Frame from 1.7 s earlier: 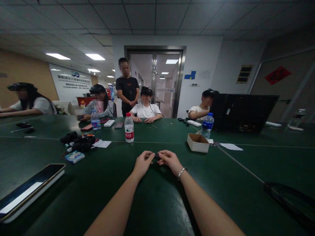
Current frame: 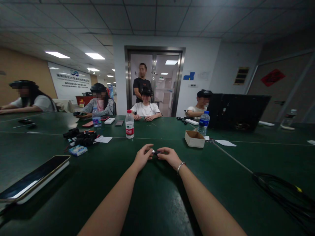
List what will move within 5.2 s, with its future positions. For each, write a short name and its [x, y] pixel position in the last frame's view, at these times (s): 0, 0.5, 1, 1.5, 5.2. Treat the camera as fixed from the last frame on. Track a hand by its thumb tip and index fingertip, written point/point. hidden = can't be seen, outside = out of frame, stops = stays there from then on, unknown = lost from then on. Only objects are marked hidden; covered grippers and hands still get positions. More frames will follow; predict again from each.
right hand: [157, 156]/[157, 151] [158, 157]/[157, 152] [158, 157]/[157, 151] [157, 158]/[158, 151] [183, 168]/[183, 154]

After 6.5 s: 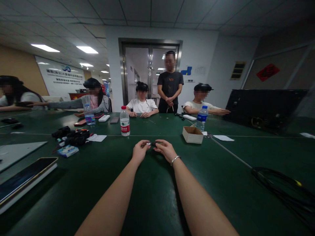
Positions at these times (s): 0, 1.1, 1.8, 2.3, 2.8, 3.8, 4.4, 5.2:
left hand: [150, 144]/[150, 142] [150, 145]/[150, 142] [150, 144]/[150, 143] [150, 144]/[150, 144] [150, 145]/[150, 143] [149, 139]/[149, 148] [151, 143]/[150, 145] [151, 144]/[150, 144]

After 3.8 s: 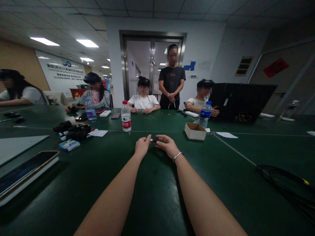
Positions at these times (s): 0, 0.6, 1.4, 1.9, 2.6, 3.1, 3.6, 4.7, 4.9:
left hand: [151, 135]/[150, 144] [152, 138]/[151, 141] [153, 140]/[152, 140] [153, 139]/[152, 141] [153, 140]/[153, 139] stops

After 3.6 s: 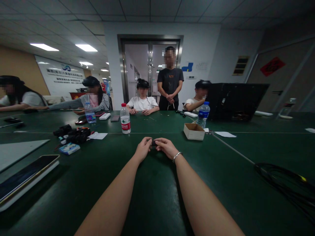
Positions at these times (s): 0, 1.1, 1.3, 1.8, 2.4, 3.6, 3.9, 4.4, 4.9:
left hand: [151, 140]/[152, 140] [151, 142]/[152, 139] [151, 142]/[152, 140] [149, 142]/[153, 140] [150, 141]/[151, 139] [153, 140]/[152, 136] [152, 140]/[151, 139] [153, 140]/[152, 137] [146, 142]/[145, 141]

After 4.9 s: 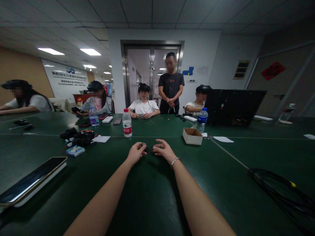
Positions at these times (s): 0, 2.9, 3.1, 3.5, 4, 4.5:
right hand: [153, 148]/[156, 141] [157, 155]/[158, 152] [156, 155]/[157, 152] [155, 155]/[154, 151] stops

